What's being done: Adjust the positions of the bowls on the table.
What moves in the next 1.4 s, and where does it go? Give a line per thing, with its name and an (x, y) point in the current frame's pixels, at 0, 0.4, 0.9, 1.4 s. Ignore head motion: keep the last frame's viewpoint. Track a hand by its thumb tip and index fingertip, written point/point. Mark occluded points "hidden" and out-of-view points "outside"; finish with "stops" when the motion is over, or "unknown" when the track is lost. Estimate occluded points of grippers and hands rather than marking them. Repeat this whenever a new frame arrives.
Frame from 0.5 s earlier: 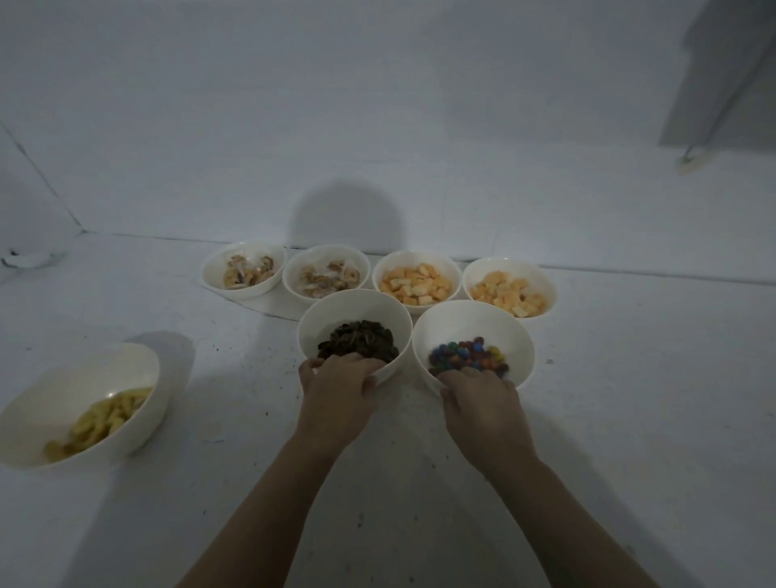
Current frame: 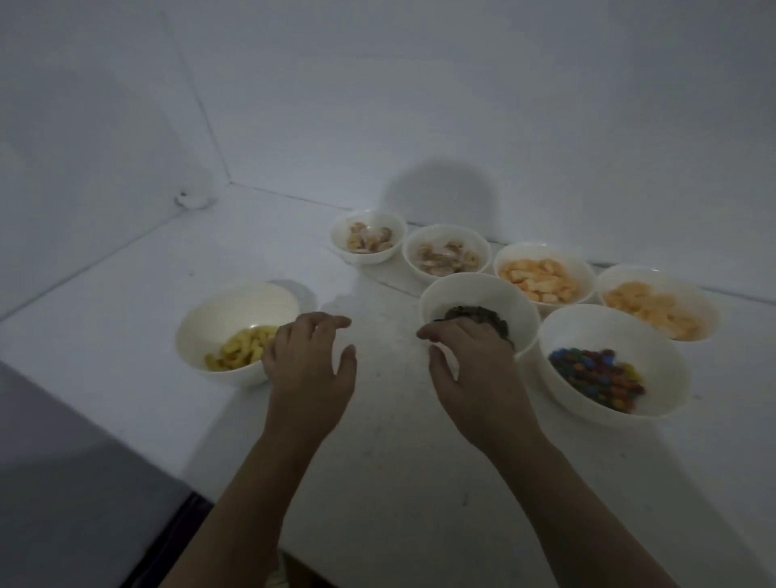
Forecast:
white bowl of yellow snacks: (238, 333) (245, 314) (337, 273) (359, 275)
left hand: (345, 349)/(342, 325) (290, 327)/(297, 324) (371, 302)/(380, 308) (396, 304)/(402, 312)
right hand: (434, 351)/(418, 333) (363, 321)/(359, 305) (423, 338)/(432, 317) (427, 330)/(427, 306)

